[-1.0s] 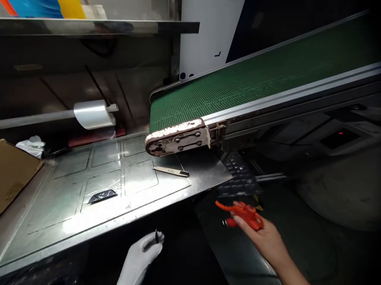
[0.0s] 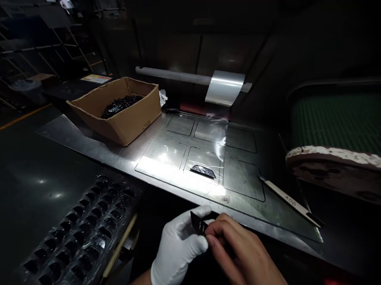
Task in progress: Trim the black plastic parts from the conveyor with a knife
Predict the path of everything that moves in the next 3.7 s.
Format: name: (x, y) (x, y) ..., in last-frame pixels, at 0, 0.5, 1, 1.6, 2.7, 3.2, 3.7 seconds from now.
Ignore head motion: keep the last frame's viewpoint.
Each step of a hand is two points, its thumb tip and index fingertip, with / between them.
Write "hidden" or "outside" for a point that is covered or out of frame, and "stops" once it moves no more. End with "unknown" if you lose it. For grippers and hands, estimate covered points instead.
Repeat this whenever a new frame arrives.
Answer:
trimming knife with cream handle: (291, 201) (285, 197) (279, 194) (264, 182) (252, 182) (261, 181) (272, 191)
black trapezoid plastic part: (203, 171) (203, 171) (203, 171) (203, 171) (203, 171) (206, 175) (184, 208)
black trapezoid plastic part: (199, 225) (206, 160) stops
left hand: (208, 235)/(206, 208) (194, 218)/(207, 220) unknown
right hand: (215, 236)/(213, 240) (213, 162)/(217, 165) (266, 191)/(265, 183) (273, 191)/(264, 179) (274, 189)/(256, 181) (276, 195)/(266, 179) (232, 219)/(215, 213)

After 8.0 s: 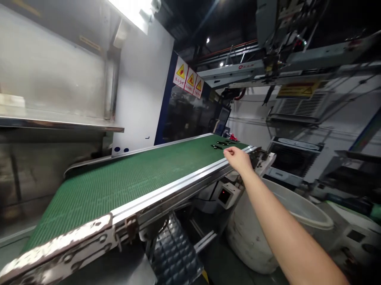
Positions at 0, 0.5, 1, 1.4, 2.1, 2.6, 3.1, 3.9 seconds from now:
glossy black plastic part: (217, 146) (215, 144) outside hidden hidden hidden hidden hidden
right hand: (222, 152)/(224, 153) (212, 140)/(216, 140) outside unknown

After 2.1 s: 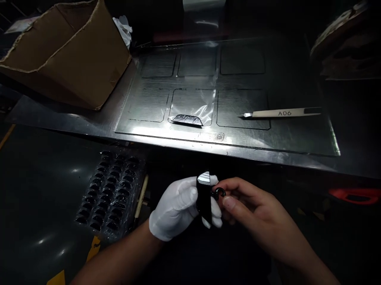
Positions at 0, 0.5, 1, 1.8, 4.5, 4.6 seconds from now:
trimming knife with cream handle: (281, 113) (281, 113) (281, 113) (281, 113) (261, 116) (260, 114)
glossy black plastic part: (204, 197) (207, 194) (204, 194) (205, 190) (184, 186) (192, 184)
left hand: (195, 185)/(219, 183) (197, 182)/(221, 179) (194, 181)/(221, 181) (169, 173)/(202, 174) (178, 188)/(190, 175) (189, 181)/(197, 169)
right hand: (218, 197)/(212, 194) (222, 190)/(214, 197) (218, 191)/(213, 200) (218, 198)/(213, 188) (277, 111)/(264, 106) (283, 107)/(269, 107)

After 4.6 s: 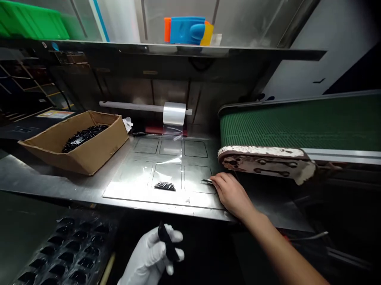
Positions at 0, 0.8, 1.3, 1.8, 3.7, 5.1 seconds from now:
trimming knife with cream handle: (210, 181) (196, 255) (193, 258) (193, 263) (192, 251) (196, 257)
glossy black plastic part: (168, 243) (185, 262) (182, 263) (180, 262) (182, 261) (181, 250)
left hand: (165, 240)/(172, 230) (186, 256)/(197, 238) (182, 258)/(194, 246) (180, 254)/(192, 239) (186, 257)/(191, 244) (184, 246)/(184, 235)
right hand: (216, 181)/(211, 179) outside/(199, 274) outside/(201, 273) outside/(201, 283) (198, 253)/(194, 254) (208, 265)/(208, 271)

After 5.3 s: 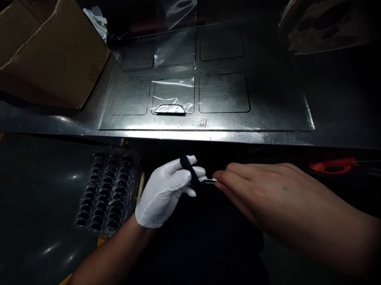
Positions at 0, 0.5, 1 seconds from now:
trimming knife with cream handle: (211, 180) (211, 184) (228, 169)
glossy black plastic part: (191, 173) (189, 172) (180, 176)
left hand: (193, 168)/(195, 158) (191, 167)/(193, 158) (177, 174)/(187, 159)
right hand: (228, 188)/(223, 190) (229, 189)/(222, 193) (239, 178)/(214, 160)

